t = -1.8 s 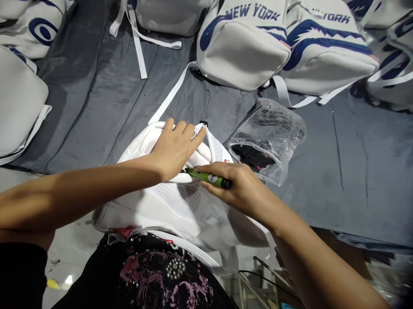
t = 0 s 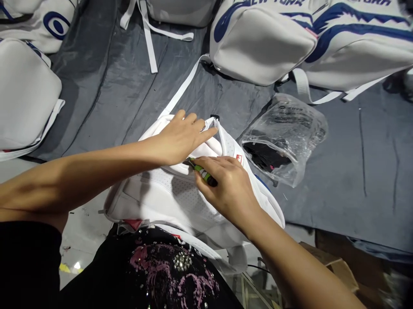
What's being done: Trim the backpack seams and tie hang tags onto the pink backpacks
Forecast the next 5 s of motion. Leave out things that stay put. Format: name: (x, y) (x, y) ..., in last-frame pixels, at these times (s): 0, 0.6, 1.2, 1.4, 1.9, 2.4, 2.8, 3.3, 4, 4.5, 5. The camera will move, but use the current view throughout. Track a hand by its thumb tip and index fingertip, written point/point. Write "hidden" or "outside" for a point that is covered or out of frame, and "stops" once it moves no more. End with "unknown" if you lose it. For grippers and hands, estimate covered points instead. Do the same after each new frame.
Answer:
green and black trimming tool: (203, 173) (203, 172) (207, 172) (197, 168) (191, 167) (190, 169) (187, 169) (179, 165) (183, 166) (181, 167) (179, 163)
white and blue backpack: (187, 196) (186, 196) (189, 196) (194, 195) (196, 196) (198, 199) (198, 197) (198, 194) (197, 193) (196, 193) (192, 191)
left hand: (188, 142)/(213, 131) (189, 143)/(213, 130) (184, 148)/(212, 125) (173, 155)/(205, 115) (163, 151)/(196, 118) (158, 148)/(193, 121) (157, 145)/(192, 119) (160, 144)/(191, 120) stops
right hand: (195, 170)/(189, 166) (196, 170)/(189, 165) (199, 171)/(192, 163) (191, 169)/(184, 160) (186, 168)/(180, 159) (181, 170)/(173, 163) (181, 170)/(174, 160) (176, 167)/(168, 158) (178, 167)/(164, 159) (178, 167)/(162, 161) (174, 166)/(161, 159)

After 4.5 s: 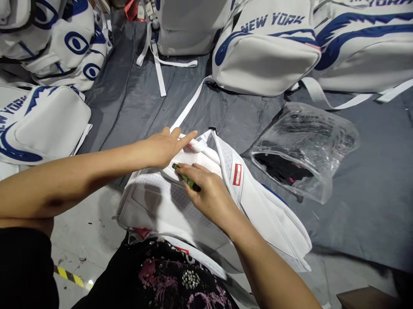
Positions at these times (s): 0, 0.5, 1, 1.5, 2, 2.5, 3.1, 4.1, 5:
green and black trimming tool: (187, 179) (185, 175) (176, 173) (309, 180) (296, 171) (308, 168) (233, 199) (230, 173) (253, 168)
white and blue backpack: (203, 206) (199, 204) (182, 203) (185, 201) (191, 203) (191, 208) (187, 238) (184, 210) (193, 210)
small black tag: hidden hidden hidden hidden hidden (292, 158) (190, 183) (177, 172) hidden
left hand: (169, 158)/(195, 133) (168, 158)/(193, 134) (164, 154)/(187, 134) (163, 148)/(186, 132) (161, 152)/(185, 132) (173, 151)/(191, 131) (184, 188)/(188, 188) (151, 175)/(159, 172) (156, 175)/(156, 163)
right hand: (183, 179)/(168, 173) (180, 178)/(168, 171) (171, 177)/(162, 170) (293, 170)/(279, 162) (267, 159)/(260, 157) (299, 163)/(288, 157) (213, 183)/(205, 184) (183, 171)/(180, 175) (204, 169)/(200, 171)

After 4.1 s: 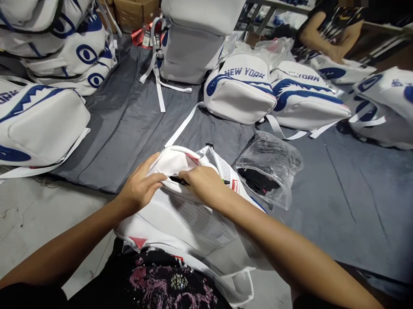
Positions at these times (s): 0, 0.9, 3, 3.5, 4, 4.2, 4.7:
green and black trimming tool: (225, 182) (241, 178) hidden (220, 178) (228, 210) (230, 219) (229, 245)
white and blue backpack: (187, 215) (194, 217) (269, 73) stops
white and blue backpack: (37, 124) (37, 124) (13, 122) (58, 155) (138, 206) (146, 206) (151, 221)
left hand: (157, 182)/(165, 179) (159, 182)/(157, 170) (82, 115)/(68, 110) outside (80, 58)/(84, 74) (140, 108)/(140, 96) (191, 179)/(190, 164)
right hand: (185, 179)/(181, 183) (202, 178)/(198, 180) unknown

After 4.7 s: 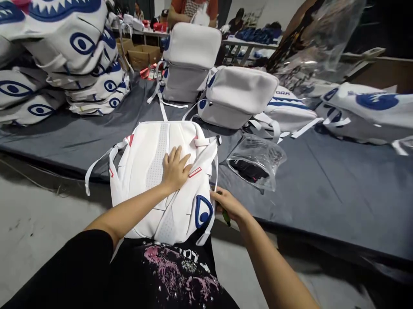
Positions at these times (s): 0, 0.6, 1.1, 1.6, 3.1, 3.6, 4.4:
green and black trimming tool: (226, 215) (232, 257) (222, 239) (222, 235) (200, 200) (226, 185) (215, 149)
white and blue backpack: (165, 180) (177, 187) (181, 179) (176, 179) (184, 170) (181, 168) (178, 168)
left hand: (192, 165)/(190, 156) (206, 176)/(208, 171) (212, 184)/(209, 167) (212, 187)/(212, 176) (199, 166)/(195, 166) (197, 165)/(194, 170) (190, 147)/(189, 135)
right hand: (204, 191)/(206, 193) (226, 216)/(224, 224) (224, 212)/(215, 211) (215, 227)/(212, 226) (199, 195)/(196, 195) (202, 172)/(198, 172) (206, 139)/(204, 141)

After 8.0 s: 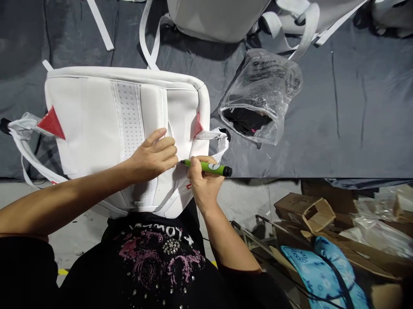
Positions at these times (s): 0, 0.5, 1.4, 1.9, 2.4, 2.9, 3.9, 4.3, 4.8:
green and black trimming tool: (206, 167) (201, 164) (205, 177) (209, 191) (190, 192) (200, 176) (197, 118) (206, 153) (194, 154)
white and blue backpack: (129, 139) (124, 138) (143, 178) (157, 208) (165, 180) (169, 180) (171, 174) stops

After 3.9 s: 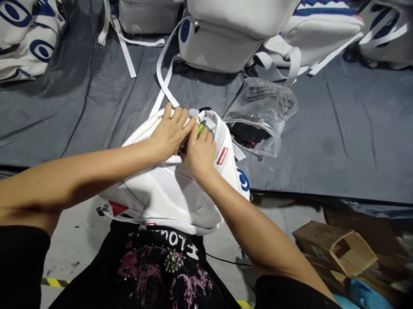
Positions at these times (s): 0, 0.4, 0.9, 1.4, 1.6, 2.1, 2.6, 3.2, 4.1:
green and black trimming tool: (200, 129) (206, 156) (196, 157) (192, 156) (189, 156) (190, 157) (192, 157) (192, 157) (189, 159)
left hand: (181, 140)/(196, 117) (179, 140)/(198, 117) (181, 137)/(197, 115) (182, 138)/(197, 115) (178, 137)/(196, 115) (178, 134)/(196, 115) stops
right hand: (188, 140)/(196, 122) (196, 152)/(197, 141) (190, 159)/(184, 158) (190, 159)/(181, 155) (190, 158)/(179, 157) (194, 158)/(177, 160) (199, 160)/(180, 158) (192, 158)/(178, 157) (193, 161)/(177, 159)

